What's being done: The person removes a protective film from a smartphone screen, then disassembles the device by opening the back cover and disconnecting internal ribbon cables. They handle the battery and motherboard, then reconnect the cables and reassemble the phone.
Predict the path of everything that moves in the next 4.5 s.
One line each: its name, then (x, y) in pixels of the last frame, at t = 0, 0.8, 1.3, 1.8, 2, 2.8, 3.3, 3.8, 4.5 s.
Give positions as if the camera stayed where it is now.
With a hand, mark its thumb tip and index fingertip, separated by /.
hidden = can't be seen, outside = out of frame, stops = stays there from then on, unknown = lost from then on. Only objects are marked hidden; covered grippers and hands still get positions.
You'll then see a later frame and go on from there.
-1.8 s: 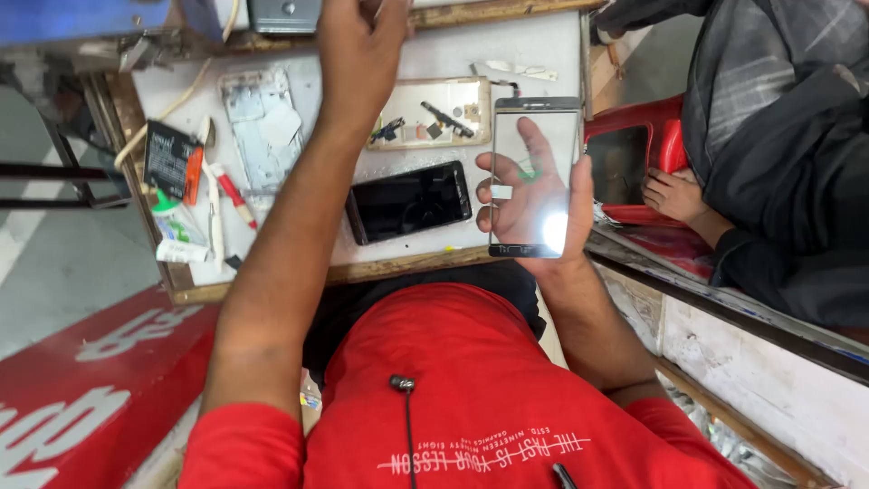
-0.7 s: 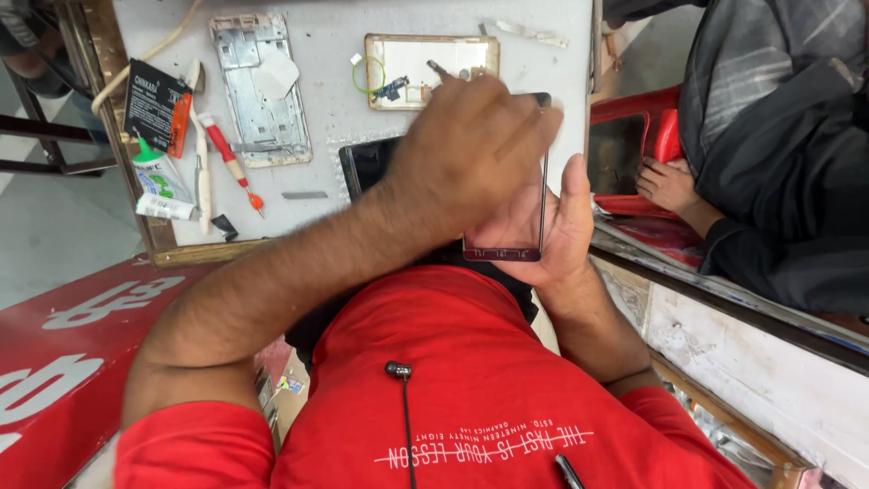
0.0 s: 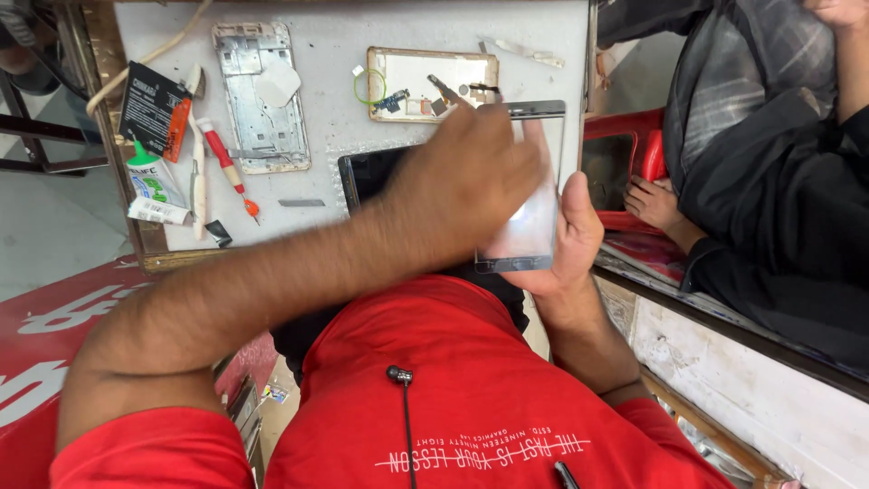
black-bordered touchscreen glass panel: (523, 190) (544, 176) (521, 184) (512, 194) (510, 185) (514, 196) (526, 183) (541, 173) (539, 174)
left hand: (521, 213)/(517, 192) (512, 232)/(504, 221) (511, 239)/(518, 218) (524, 185)/(528, 160) (537, 228)/(534, 211) (531, 219)/(532, 203) (509, 183)/(512, 162) (508, 215)/(512, 200) (518, 172)/(520, 159)
right hand: (579, 172)/(521, 125) (604, 167)/(557, 105) (577, 171)/(525, 119) (594, 159)/(511, 135) (599, 168)/(513, 128) (598, 170)/(502, 149) (584, 162)/(529, 127) (591, 159)/(549, 107) (603, 159)/(553, 117)

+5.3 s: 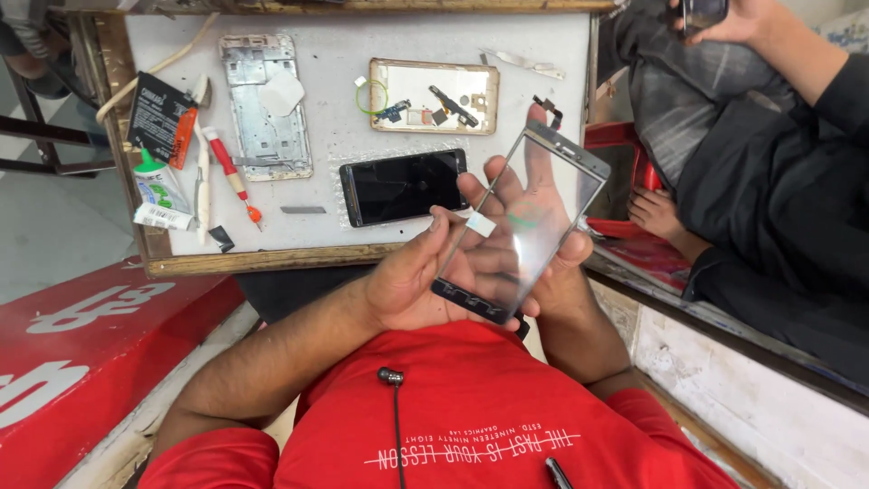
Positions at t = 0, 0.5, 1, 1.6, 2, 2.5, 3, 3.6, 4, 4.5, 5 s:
black-bordered touchscreen glass panel: (521, 221) (227, 176) (345, 170) (384, 171) (411, 171) (416, 172) (433, 170) (409, 180) (407, 176) (408, 181) (376, 151)
black phone display assembly with motherboard: (405, 187) (405, 187) (405, 187) (405, 187) (405, 187) (418, 172) (440, 173) (464, 178) (462, 176) (462, 177) (470, 168)
small grey metal blade: (452, 216) (354, 184) (258, 152) stops
left hand: (431, 215)/(514, 242) (241, 270)/(230, 162) (349, 222)/(318, 165) (391, 223)/(340, 157) (398, 218)/(396, 138) (408, 217)/(396, 151) (430, 227)/(352, 132) (413, 245)/(343, 187) (402, 239)/(358, 208) (392, 241)/(361, 217) (388, 224)/(308, 155)
right hand: (574, 242)/(538, 116) (588, 256)/(561, 249) (492, 291)/(482, 280) (485, 261)/(482, 243) (475, 285)/(457, 269) (464, 243)/(444, 212) (460, 202)/(495, 124) (495, 209)/(537, 110) (485, 209)/(541, 113) (481, 212)/(534, 121) (470, 205)/(527, 137)

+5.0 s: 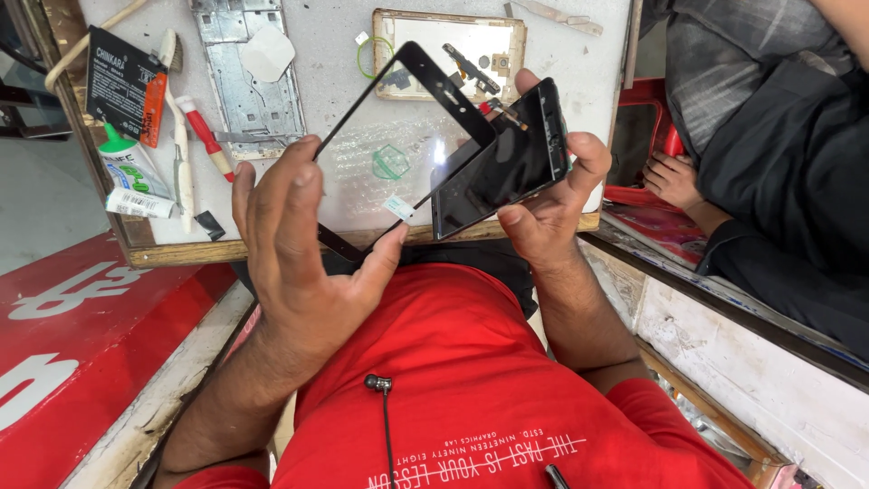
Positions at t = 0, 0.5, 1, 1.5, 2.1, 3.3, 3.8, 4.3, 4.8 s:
black-bordered touchscreen glass panel: (394, 152) (416, 179) (414, 179) (415, 175) (419, 180) (454, 209) (451, 223) (419, 237) (414, 239)
black phone display assembly with motherboard: (500, 163) (495, 165) (496, 163) (495, 160) (494, 161) (493, 196) (498, 207) (475, 226) (464, 228)
left hand: (404, 230)/(314, 172) (408, 241)/(372, 238) (403, 234)/(384, 236) (406, 232)/(386, 235) (406, 237)/(395, 237) (444, 288)/(412, 194) (448, 303)/(453, 217) (432, 279)/(481, 246) (429, 286)/(475, 253)
right hand: (498, 206)/(572, 129) (494, 204)/(568, 134) (494, 204)/(572, 125) (493, 203)/(571, 123) (490, 202)/(566, 124) (622, 160)/(534, 94) (600, 187)/(526, 115) (476, 270)/(518, 211) (494, 281)/(512, 220)

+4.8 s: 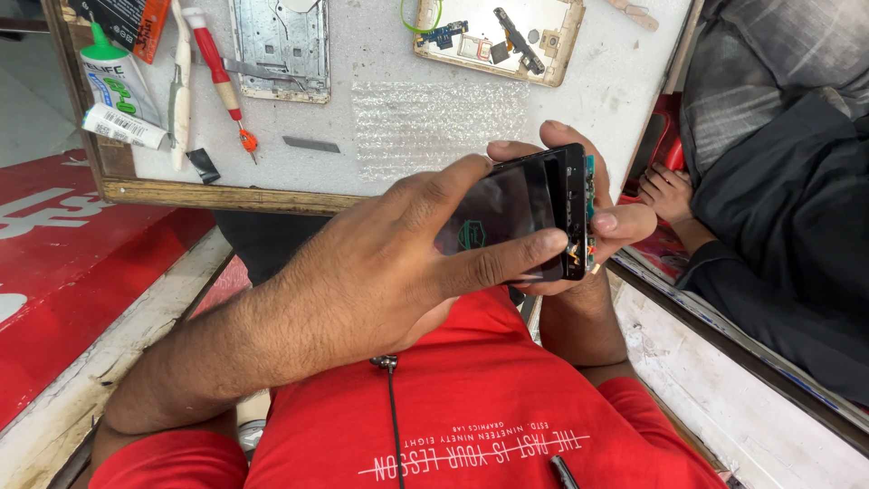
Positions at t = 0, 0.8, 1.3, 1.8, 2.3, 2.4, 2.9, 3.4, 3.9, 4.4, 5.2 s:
black-bordered touchscreen glass panel: (478, 224) (473, 227) (474, 232) (470, 233) (468, 241) (467, 241) (467, 247) (476, 242) (484, 241) (496, 240) (511, 244)
black phone display assembly with motherboard: (508, 219) (504, 224) (507, 227) (504, 228) (503, 234) (502, 235) (513, 237) (520, 231) (521, 233) (526, 235) (524, 243)
left hand: (472, 274)/(563, 251) (473, 273)/(564, 256) (467, 279)/(563, 258) (457, 282)/(564, 257) (442, 291)/(557, 262) (455, 292)/(556, 264) (451, 293)/(557, 272) (466, 274)/(564, 271) (496, 285)/(564, 267) (499, 295)/(558, 248) (503, 324)/(547, 251)
right hand: (537, 278)/(588, 221) (512, 283)/(569, 198) (613, 239)/(556, 156) (612, 247)/(550, 144) (609, 242)/(542, 150) (607, 239)/(537, 136) (619, 240)/(552, 157) (621, 216)/(561, 152) (620, 233)/(556, 158) (590, 267)/(619, 218) (567, 314)/(635, 231)

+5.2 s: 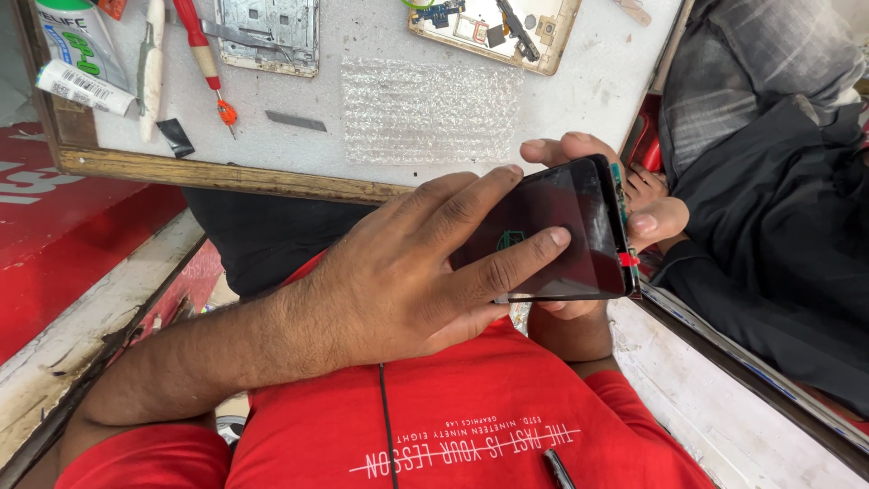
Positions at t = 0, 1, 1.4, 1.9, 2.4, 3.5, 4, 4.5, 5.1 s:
black-bordered touchscreen glass panel: (519, 236) (519, 193) (523, 160) (516, 158) (499, 157) (492, 256) stops
black phone display assembly with motherboard: (532, 235) (525, 193) (526, 162) (519, 160) (509, 160) (493, 272) (484, 275) stops
left hand: (508, 318)/(569, 243) (507, 293)/(535, 183) (478, 281)/(513, 157) (469, 276)/(512, 179) (460, 236)/(476, 162) (480, 253)/(502, 219) (485, 228)/(470, 211) (487, 240)/(472, 221) (479, 251)/(467, 233)
right hand: (568, 308)/(642, 226) (525, 259)/(622, 126) (550, 182)/(587, 62) (551, 170)/(588, 44) (565, 173)/(639, 85) (570, 249)/(527, 163) (560, 261)/(512, 171) (561, 264)/(511, 172) (562, 273)/(512, 214)

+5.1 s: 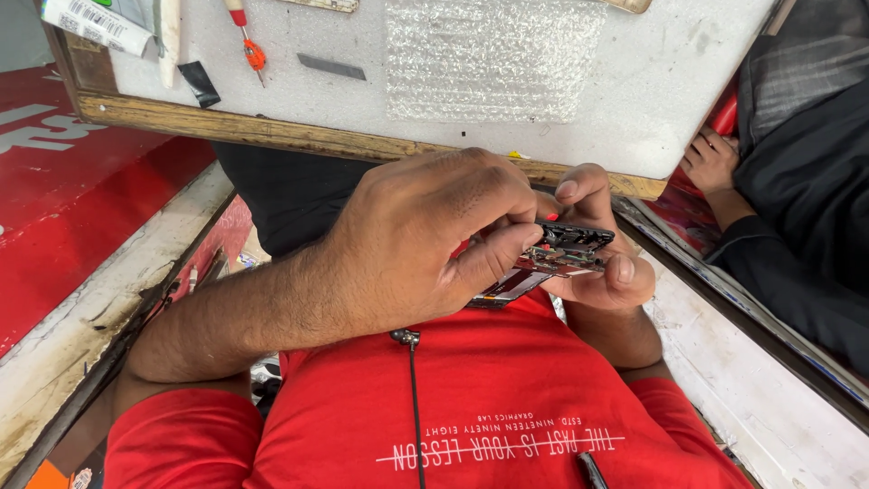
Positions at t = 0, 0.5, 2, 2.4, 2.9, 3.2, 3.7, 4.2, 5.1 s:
black-bordered touchscreen glass panel: (536, 247) (535, 246) (560, 276) (566, 273) hidden hidden hidden hidden (565, 192)
black phone display assembly with motherboard: (532, 266) (526, 268) (553, 289) (554, 290) (540, 281) (519, 264) (518, 259) (521, 260) (573, 202)
left hand: (531, 239)/(521, 218) (529, 245)/(546, 206) (519, 301)/(545, 277) (508, 295)/(557, 280) (528, 274)/(541, 244) (523, 208)/(513, 196) (532, 214)/(532, 176) (527, 202)/(523, 186) (526, 238)/(519, 200)
right hand: (622, 268)/(569, 194) (639, 256)/(566, 193) (628, 307)/(582, 232) (624, 297)/(576, 219) (612, 282)/(561, 208) (576, 233)/(548, 190) (569, 220)/(535, 166) (563, 228)/(542, 155) (663, 164)/(640, 130)

